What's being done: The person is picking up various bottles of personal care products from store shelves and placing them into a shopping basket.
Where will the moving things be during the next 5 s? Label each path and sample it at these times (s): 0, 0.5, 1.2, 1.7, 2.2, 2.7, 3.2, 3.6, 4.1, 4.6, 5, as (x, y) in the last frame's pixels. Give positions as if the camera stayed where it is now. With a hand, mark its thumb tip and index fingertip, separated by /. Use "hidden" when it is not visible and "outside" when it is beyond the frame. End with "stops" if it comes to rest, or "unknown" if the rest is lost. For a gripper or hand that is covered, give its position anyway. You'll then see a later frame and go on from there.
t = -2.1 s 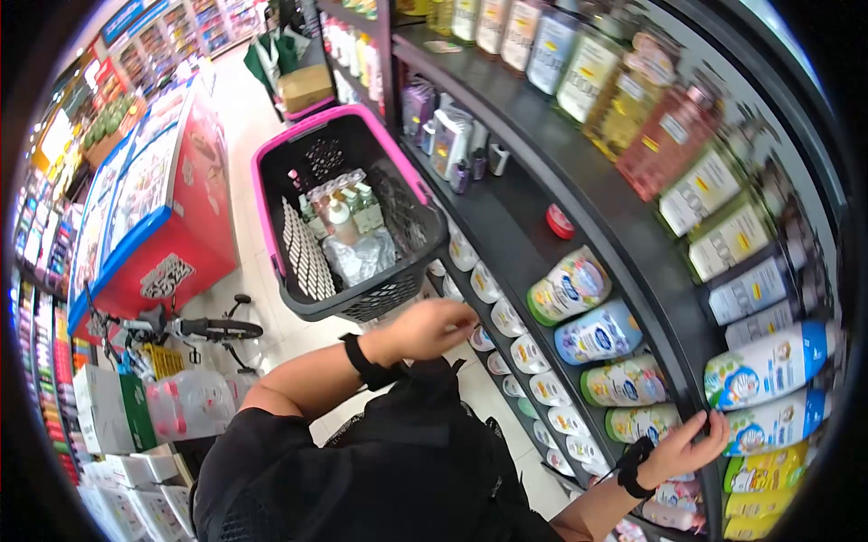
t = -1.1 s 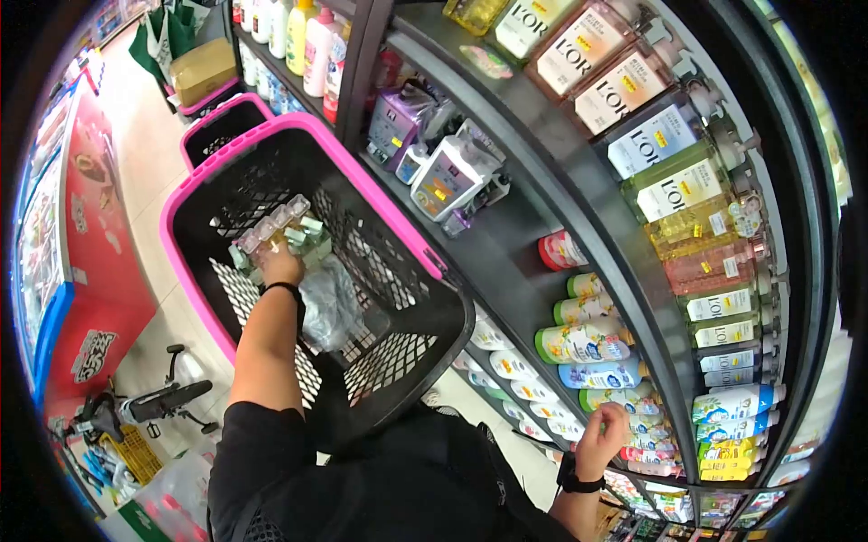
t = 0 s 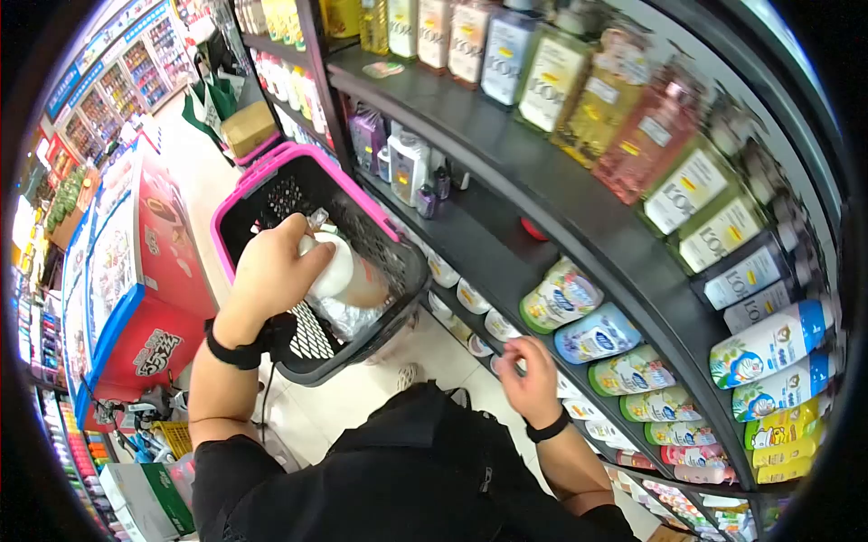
white and peach pump bottle: (345, 274) (572, 374) (699, 281) (730, 260) (739, 280) (743, 281) (747, 290) stops
left hand: (330, 250)/(307, 245) (626, 380)/(628, 334) (673, 370)/(684, 279) (694, 312)/(707, 251) (708, 332)/(723, 269) (708, 334)/(723, 271) (505, 343)/(503, 319) (360, 266)/(351, 268) (317, 244)/(319, 234) (324, 245)/(324, 248) (312, 244)/(316, 235)
right hand: (500, 363)/(509, 343) (546, 425)/(594, 354) (701, 332)/(737, 273) (732, 294)/(760, 266) (645, 412)/(681, 389) (556, 454)/(571, 440) (517, 482)/(519, 485) (510, 424)/(513, 421) (517, 475)/(524, 473) (479, 466)/(492, 465) (462, 380)/(472, 371)

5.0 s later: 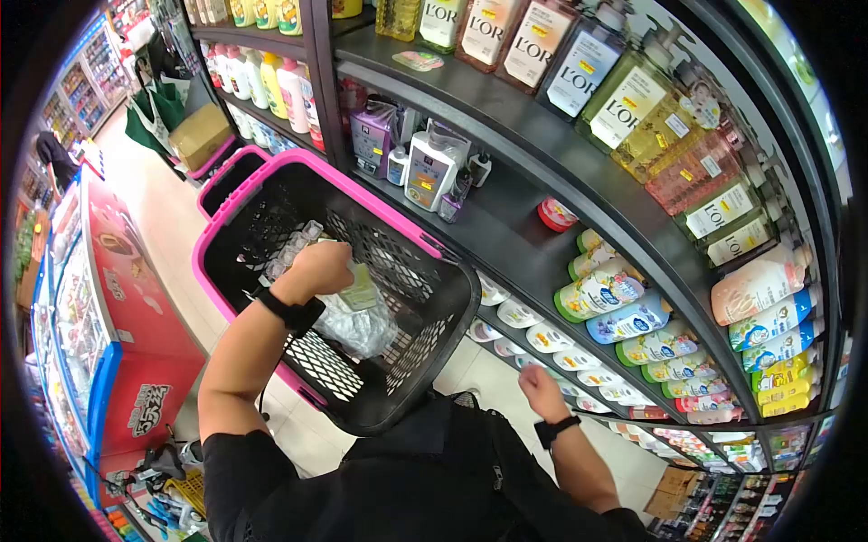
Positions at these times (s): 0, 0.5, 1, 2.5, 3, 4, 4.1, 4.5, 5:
green L'OR pump bottle: (355, 285) (524, 347) (716, 284) (736, 249) stops
green L'OR pump bottle: hidden hidden hidden hidden hidden hidden (359, 290) (522, 316) (701, 231)
left hand: (344, 276)/(342, 263) (555, 367)/(572, 326) (709, 324)/(717, 265) (686, 287)/(696, 237) (347, 250)/(337, 239) (344, 275)/(343, 273) (354, 275)/(349, 275) (545, 322)/(546, 292) (672, 290)/(686, 213)
right hand: (519, 382)/(523, 371) (491, 370)/(514, 302) (740, 300)/(748, 261) (686, 309)/(713, 290) (599, 358)/(603, 344) (563, 349)/(566, 336) (552, 342)/(554, 327) (493, 350)/(513, 279) (697, 262)/(709, 215)

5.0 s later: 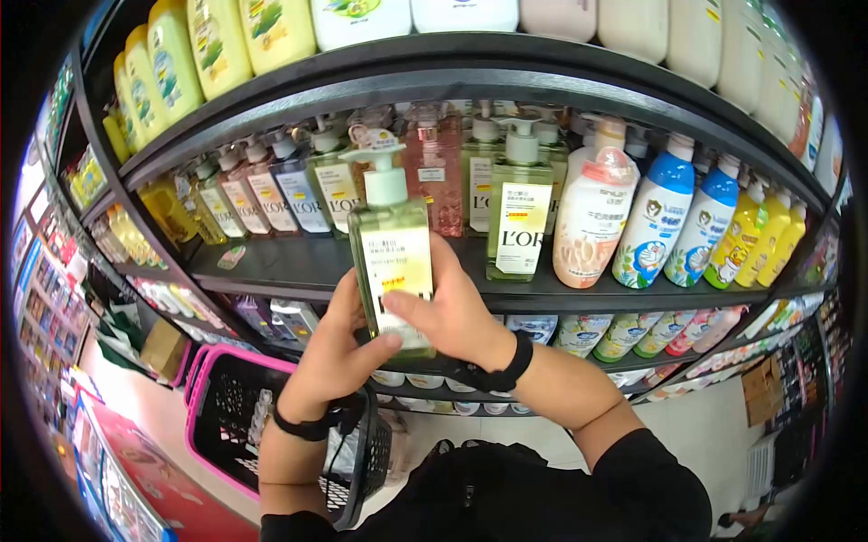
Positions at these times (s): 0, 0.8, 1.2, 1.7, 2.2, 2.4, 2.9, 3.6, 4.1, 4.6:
green L'OR pump bottle: (393, 266) (423, 206) (437, 209) (443, 211) (451, 212) stops
green L'OR pump bottle: (265, 452) (265, 452) (265, 452) (265, 452) (265, 452) (265, 452) (265, 452) (265, 452) (265, 452) (244, 443)
large black shopping basket with pink rim: (282, 434) (282, 434) (282, 434) (282, 434) (283, 430) (285, 428) (287, 430) (301, 430) (298, 434) (273, 429)
left hand: (392, 336)/(369, 264) (426, 253)/(414, 208) (440, 256)/(420, 208) (438, 264)/(413, 219) (352, 492)/(332, 477) (331, 531)/(311, 522) outside (208, 510)/(200, 495) (191, 426)/(184, 404) (186, 432)/(189, 404)
right hand: (385, 302)/(398, 242) (425, 274)/(457, 221) (449, 331)/(447, 298) (449, 337)/(444, 311) (426, 368)/(421, 343) (360, 463)/(346, 442) (329, 447)/(321, 424) (338, 398)/(348, 367) (263, 410)/(265, 393) (246, 451)/(252, 449)

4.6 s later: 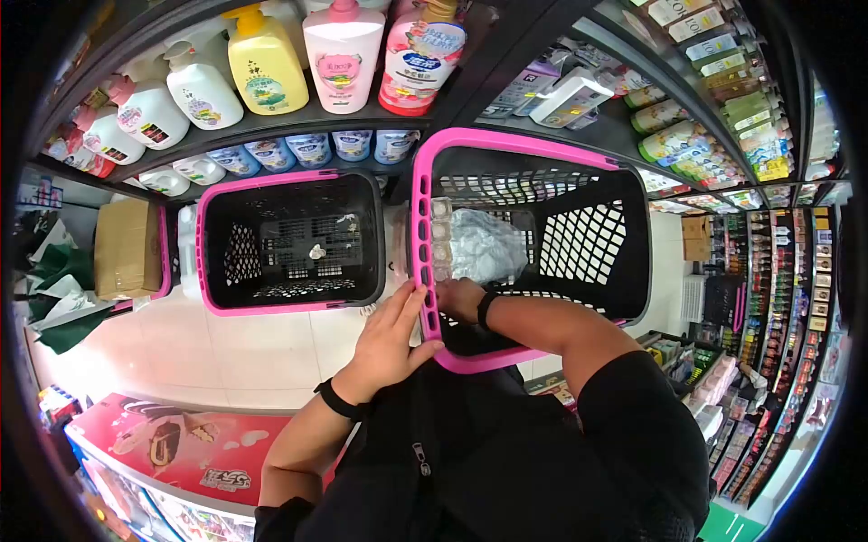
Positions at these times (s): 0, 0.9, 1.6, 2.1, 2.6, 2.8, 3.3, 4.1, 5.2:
green L'OR pump bottle: (458, 294) (523, 296) (716, 216) (756, 123) (739, 90) (738, 89) (741, 91) (741, 98) (741, 98)
large black shopping basket with pink rim: (526, 247) (533, 252) (554, 239) (554, 239) (554, 239) (554, 239) (554, 239) (532, 244) (542, 244)
left hand: (436, 346)/(419, 287) (476, 340)/(481, 278) (723, 229)/(722, 194) (754, 141)/(747, 115) (730, 101)/(722, 81) (732, 109)/(727, 79) (733, 110)/(728, 79) (525, 335)/(511, 321) (476, 333)/(476, 327)
right hand: (439, 308)/(437, 300) (565, 318)/(563, 294) (725, 233)/(726, 181) (770, 136)/(771, 112) (728, 137)/(746, 124) (722, 135)/(741, 124) (720, 132)/(738, 123) (710, 144)/(721, 133) (439, 298)/(437, 291)

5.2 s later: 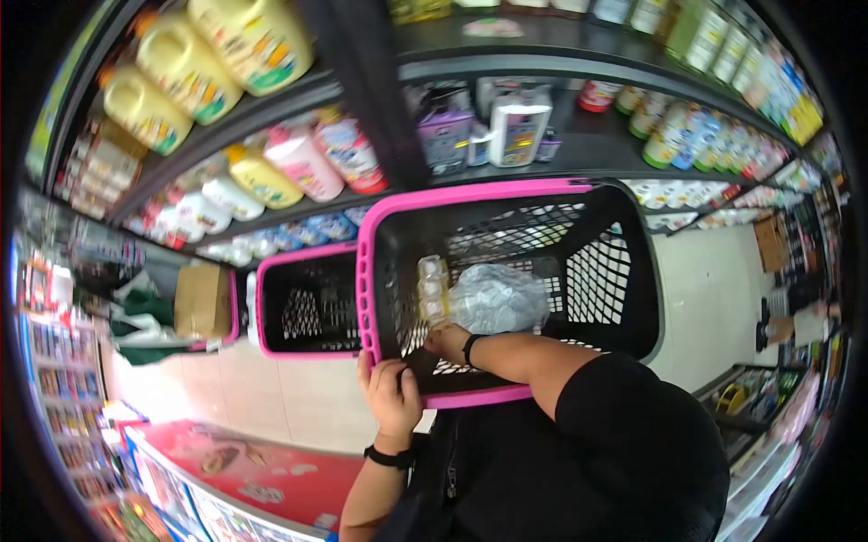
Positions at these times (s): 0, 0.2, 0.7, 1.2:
clear pink pump bottle: hidden hidden (650, 304) (683, 54)
large black shopping basket with pink rim: (509, 289) (518, 287) (614, 277) (614, 277)
left hand: (406, 372)/(405, 367) (420, 380)/(406, 363) (640, 336)/(619, 278) (716, 69)/(690, 38)
right hand: (436, 349)/(436, 343) (456, 347)/(451, 336) (687, 311)/(671, 256) (718, 114)/(704, 64)

